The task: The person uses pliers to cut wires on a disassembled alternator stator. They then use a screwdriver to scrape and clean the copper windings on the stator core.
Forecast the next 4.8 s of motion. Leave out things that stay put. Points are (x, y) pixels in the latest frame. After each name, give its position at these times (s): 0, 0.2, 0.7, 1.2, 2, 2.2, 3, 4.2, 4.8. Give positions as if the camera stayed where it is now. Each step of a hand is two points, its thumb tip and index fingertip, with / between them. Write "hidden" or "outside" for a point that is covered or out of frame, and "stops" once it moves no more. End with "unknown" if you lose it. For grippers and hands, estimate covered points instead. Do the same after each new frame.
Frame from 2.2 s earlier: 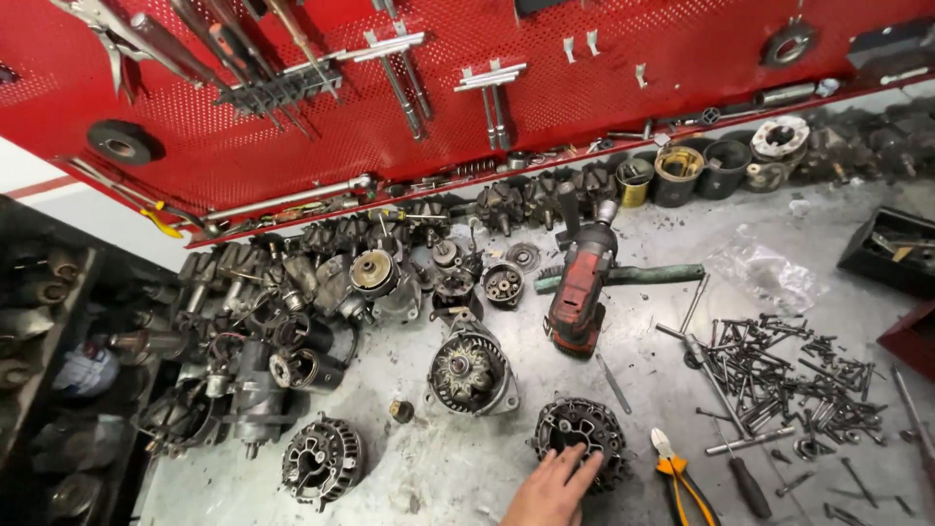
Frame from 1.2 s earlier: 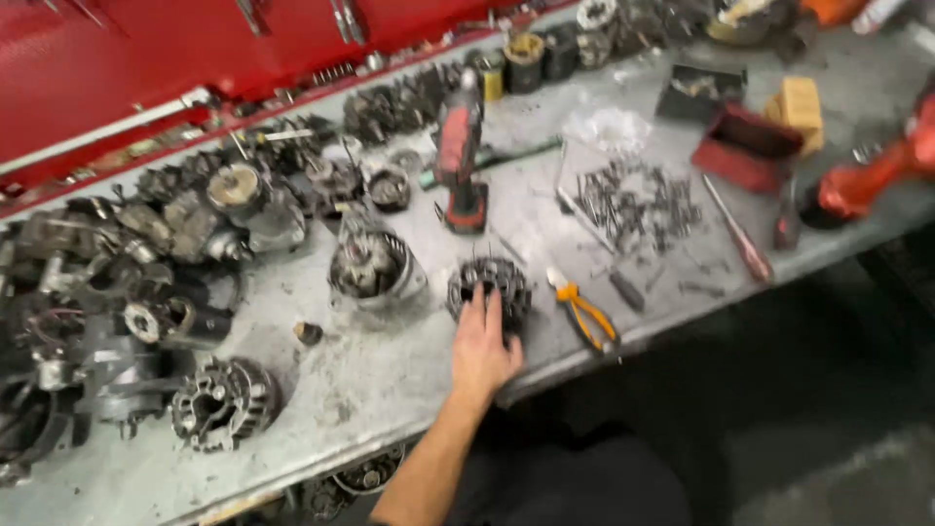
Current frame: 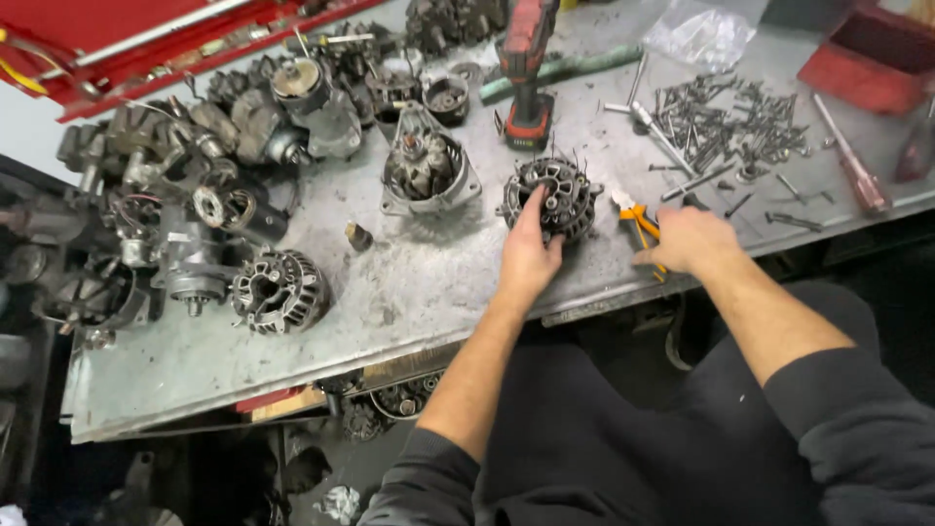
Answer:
orange-handled cutting pliers: (640, 225) (647, 219) (664, 194) (644, 191) (633, 193) (631, 193) (631, 192) (641, 190) (627, 199)
left hand: (561, 233)/(540, 178) (566, 240)/(531, 199) (567, 251)/(537, 191) (592, 220)/(551, 186) (592, 219)/(587, 184) (590, 216)/(585, 182) (588, 216)/(585, 183) (551, 245)/(570, 207) (575, 240)/(579, 193)
right hand: (640, 262)/(668, 230) (642, 254)/(672, 227) (656, 217)/(670, 199) (672, 194)/(664, 183) (654, 200)/(650, 185) (646, 211)/(649, 186) (648, 204)/(646, 187) (647, 205)/(656, 188) (643, 216)/(633, 187)

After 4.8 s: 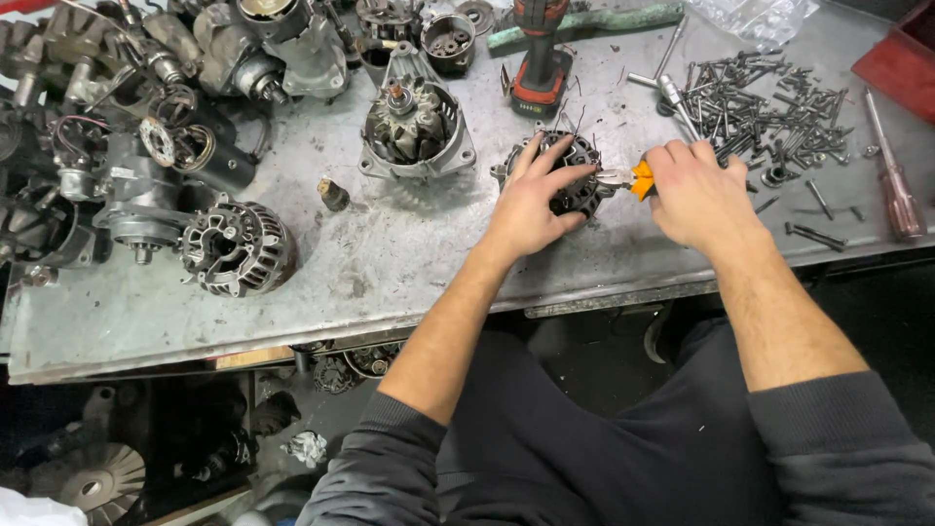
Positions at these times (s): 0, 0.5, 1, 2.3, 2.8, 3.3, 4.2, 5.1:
left hand: (580, 223)/(593, 169) (580, 222)/(594, 170) (583, 224)/(575, 153) (541, 232)/(557, 170) (542, 236)/(559, 172) (598, 221)/(560, 172) (566, 232)/(564, 169) (529, 236)/(568, 167)
right hand: (661, 204)/(655, 169) (646, 204)/(646, 174) (644, 196)/(656, 176) (663, 192)/(654, 164) (648, 194)/(659, 178) (678, 193)/(673, 164) (656, 192)/(663, 166) (677, 190)/(669, 162)

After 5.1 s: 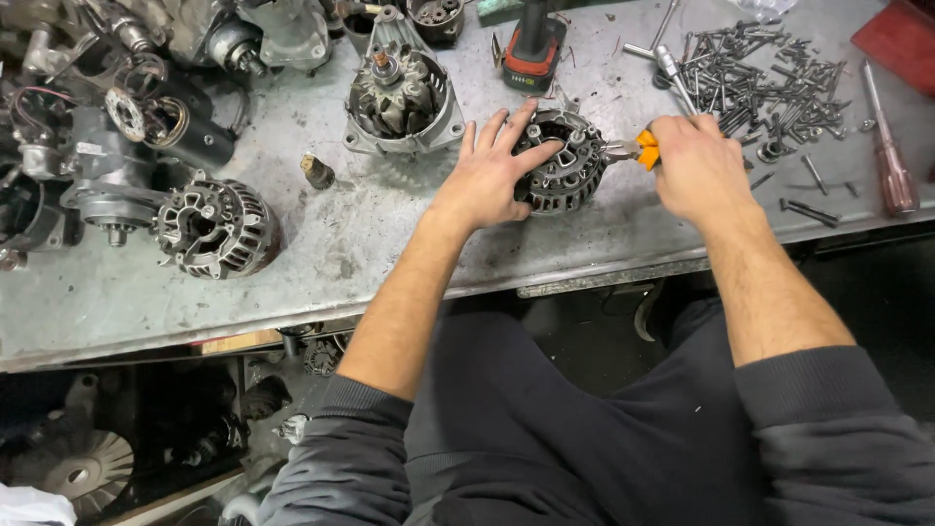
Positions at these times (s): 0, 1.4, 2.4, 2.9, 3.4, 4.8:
left hand: (519, 218)/(559, 145) (539, 219)/(557, 143) stops
right hand: (670, 168)/(662, 138) (667, 177)/(663, 150) (663, 174)/(660, 143) (661, 132)/(671, 134) (664, 176)/(659, 148) (678, 159)/(720, 139)

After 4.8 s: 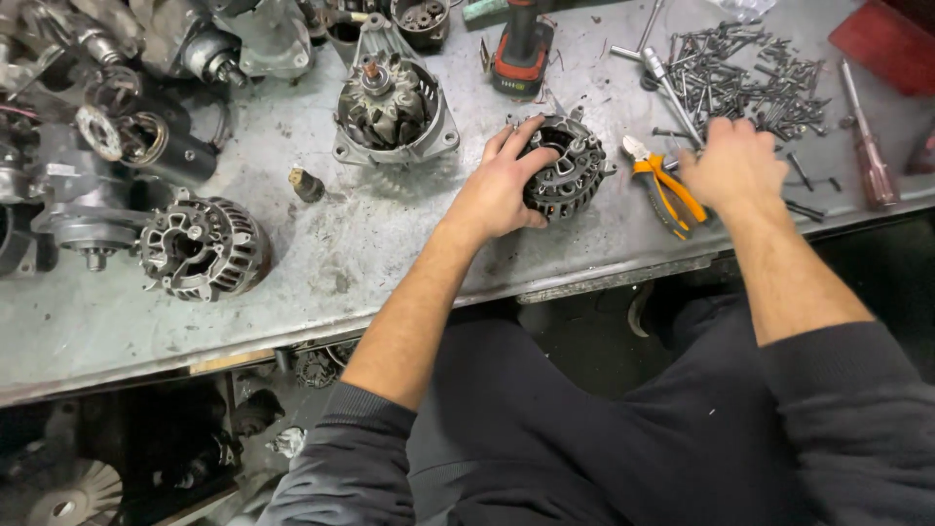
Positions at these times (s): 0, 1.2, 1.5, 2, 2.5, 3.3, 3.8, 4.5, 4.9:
small black-handled screwdriver: hidden (632, 182) (626, 186) (618, 196) (618, 193) (622, 191) (630, 187) (623, 197) (612, 195)
left hand: (533, 231)/(555, 159) (533, 215)/(544, 148) (534, 215)/(541, 150) (536, 215)/(545, 148) stops
right hand: (672, 164)/(712, 143) (637, 194)/(644, 175) (625, 202)/(629, 178) (619, 206)/(614, 201) (614, 213)/(621, 191) (631, 194)/(627, 198) (634, 180)/(626, 199) (625, 185)/(618, 213) (612, 185)/(624, 199)

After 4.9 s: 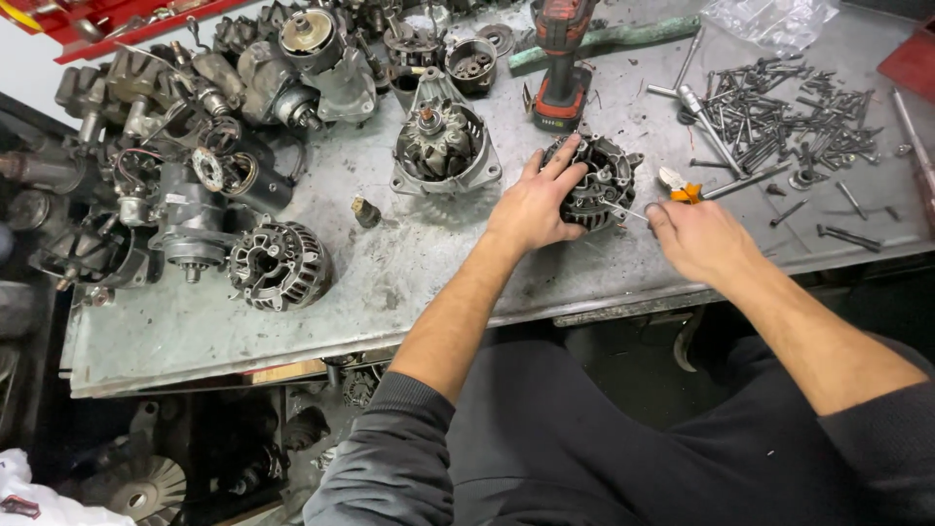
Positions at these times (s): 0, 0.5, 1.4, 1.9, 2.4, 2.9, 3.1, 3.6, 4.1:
small black-handled screwdriver: (650, 221) (645, 229) (657, 220) (660, 214) (642, 223) (654, 226) (664, 198) (649, 190) (645, 191)
left hand: (575, 236)/(586, 170) (578, 234)/(587, 168) (578, 235)/(588, 167) (580, 232)/(590, 166) (578, 233)/(588, 166) (579, 233)/(589, 165) (580, 235)/(590, 165) (610, 224)/(597, 182) (613, 213)/(599, 187)
right hand: (650, 211)/(663, 225) (648, 209)/(654, 237) (645, 230)/(657, 227) (653, 224)/(651, 219) (645, 225)/(641, 234) (652, 212)/(642, 240) (669, 202)/(667, 209) (644, 195)/(650, 194) (638, 198)/(646, 195)

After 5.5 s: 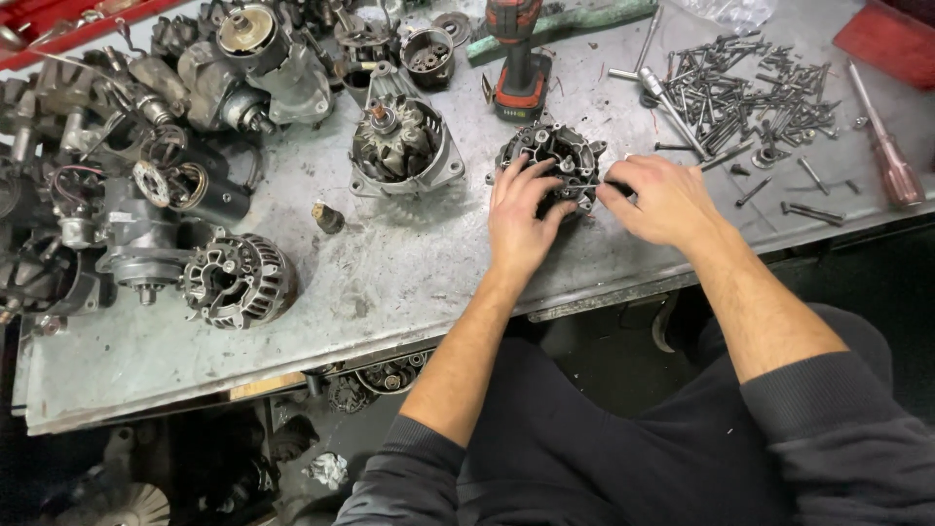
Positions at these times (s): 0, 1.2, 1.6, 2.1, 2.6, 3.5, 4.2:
orange-handled cutting pliers: hidden (647, 187) (657, 183) (677, 174) (693, 134) (653, 178) (619, 170)
small black-handled screwdriver: (611, 186) (633, 212) stops
left hand: (573, 207)/(559, 188) (568, 207)/(568, 193) (561, 202)/(565, 184) (552, 210)/(566, 186) (559, 199)/(534, 150) (567, 209)/(541, 154) (564, 209)/(539, 156)
right hand: (603, 194)/(616, 189) (633, 212)/(657, 180) (660, 232)/(685, 191) (683, 201)/(720, 179) (688, 164)/(673, 157) (656, 203)/(657, 173) (649, 185)/(634, 157)

